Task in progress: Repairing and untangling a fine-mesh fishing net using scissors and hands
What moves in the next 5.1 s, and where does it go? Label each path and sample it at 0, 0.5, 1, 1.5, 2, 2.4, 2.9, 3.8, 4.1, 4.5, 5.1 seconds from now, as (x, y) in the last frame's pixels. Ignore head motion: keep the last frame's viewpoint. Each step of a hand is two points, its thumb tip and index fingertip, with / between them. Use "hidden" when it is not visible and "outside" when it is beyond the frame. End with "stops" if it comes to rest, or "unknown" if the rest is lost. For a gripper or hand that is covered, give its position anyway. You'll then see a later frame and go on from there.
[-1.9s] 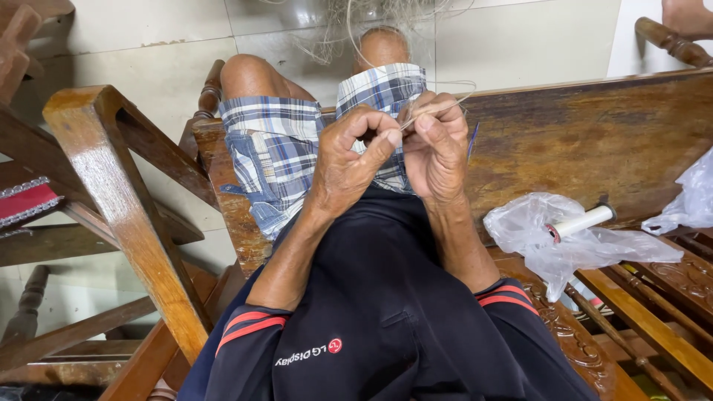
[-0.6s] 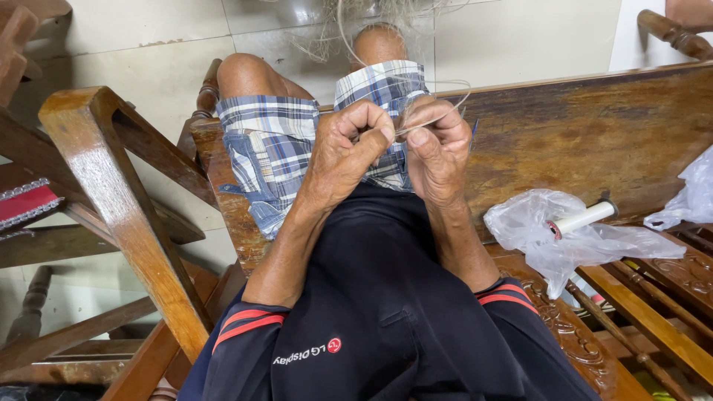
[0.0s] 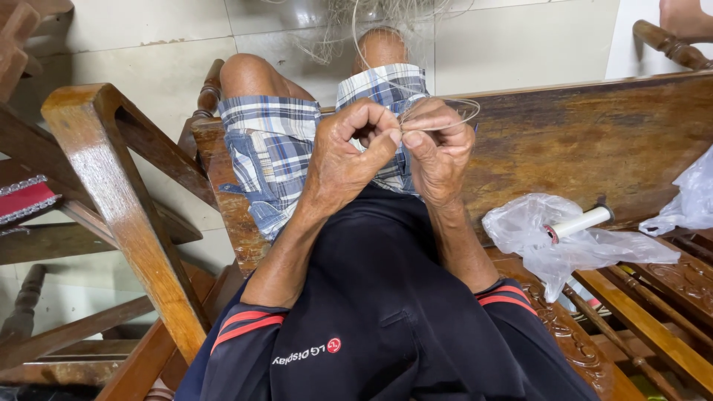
left hand: (400, 133)/(396, 135) (385, 125)/(387, 131) (386, 133)/(382, 138) (395, 131)/(395, 128) (379, 117)/(388, 108) (384, 140)/(382, 121) (380, 133)/(376, 124) (364, 112)/(355, 102) (363, 112)/(352, 101) (362, 121)/(363, 105) (368, 110)/(374, 103)
right hand: (405, 130)/(407, 129) (407, 129)/(405, 130) (432, 110)/(429, 116) (415, 122)/(416, 123) (412, 121)/(416, 123) (408, 120)/(414, 117) (400, 118)/(405, 114) (384, 123)/(390, 120) (390, 121)/(392, 119) (386, 123)/(387, 121) (381, 114)/(382, 115)

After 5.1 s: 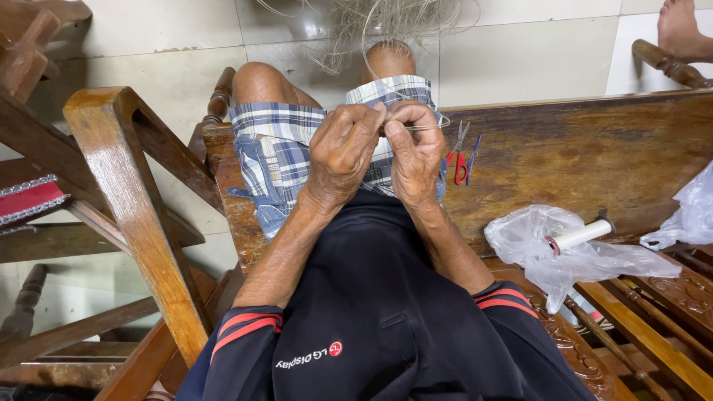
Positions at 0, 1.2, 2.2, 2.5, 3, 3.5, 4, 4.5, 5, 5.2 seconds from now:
tangled fine-mesh fishing net: (384, 21) (380, 23) (380, 18) (378, 17) (375, 17) (368, 17) (372, 18) stops
left hand: (378, 116)/(384, 109) (372, 113)/(377, 118) (383, 130)/(383, 139) (390, 128)/(369, 127) (374, 125)/(369, 123) (346, 125)/(353, 122) (356, 135)/(359, 135) (355, 137)/(359, 139) (354, 143)/(362, 143) (367, 146)/(369, 140)
right hand: (390, 121)/(391, 122) (388, 116)/(390, 118) (382, 118)/(385, 122) (378, 119)/(383, 119) (376, 121)/(384, 123) (397, 112)/(398, 112) (400, 119)/(403, 113) (399, 126)/(407, 116) (389, 135)/(400, 120) (387, 134)/(398, 119)

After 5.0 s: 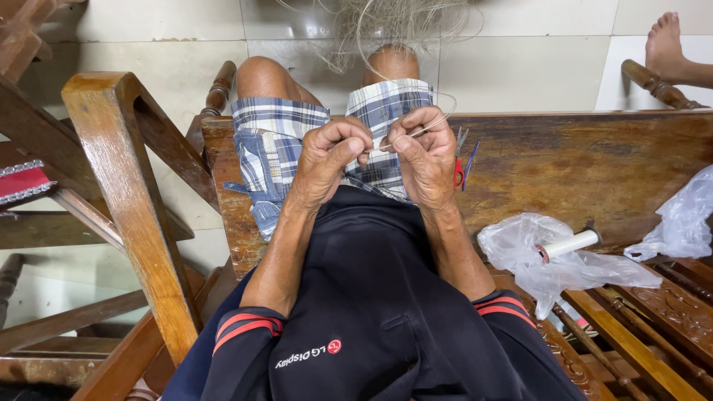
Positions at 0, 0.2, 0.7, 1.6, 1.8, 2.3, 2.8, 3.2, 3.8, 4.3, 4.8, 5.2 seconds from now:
tangled fine-mesh fishing net: (390, 22) (391, 22) (391, 21) (395, 22) (394, 20) (396, 21) (406, 21) (407, 17) (402, 12) (400, 7) (391, 11) (389, 9)
left hand: (365, 143)/(371, 144) (377, 147)/(379, 142) (384, 150)/(382, 140) (391, 137)/(388, 132) (390, 136)/(385, 133) (393, 140)/(384, 143) (394, 140)/(391, 139) (397, 132)/(394, 130) (399, 125)/(398, 123) (398, 130)/(404, 120) (378, 139)/(379, 142) (360, 141)/(364, 140)
right hand: (398, 137)/(409, 123) (396, 137)/(406, 122) (391, 137)/(398, 119) (395, 133)/(400, 130) (394, 132)/(398, 130) (396, 134)/(400, 134) (403, 135)/(407, 135) (400, 141)/(404, 143) (397, 137)/(401, 138) (405, 141)/(407, 138) (398, 138)/(400, 137) (411, 132)/(413, 128)

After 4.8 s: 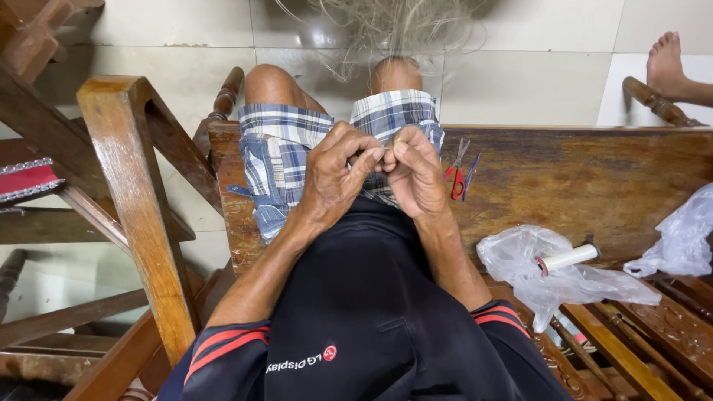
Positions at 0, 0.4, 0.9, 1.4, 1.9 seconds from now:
left hand: (378, 148)/(380, 150) (360, 150)/(365, 148) (377, 153)/(375, 160) (342, 136)/(348, 143) (386, 161)/(382, 154)
right hand: (398, 147)/(400, 147) (411, 142)/(413, 139) (403, 144)/(410, 137) (405, 145)/(402, 152) (406, 150)/(406, 156)

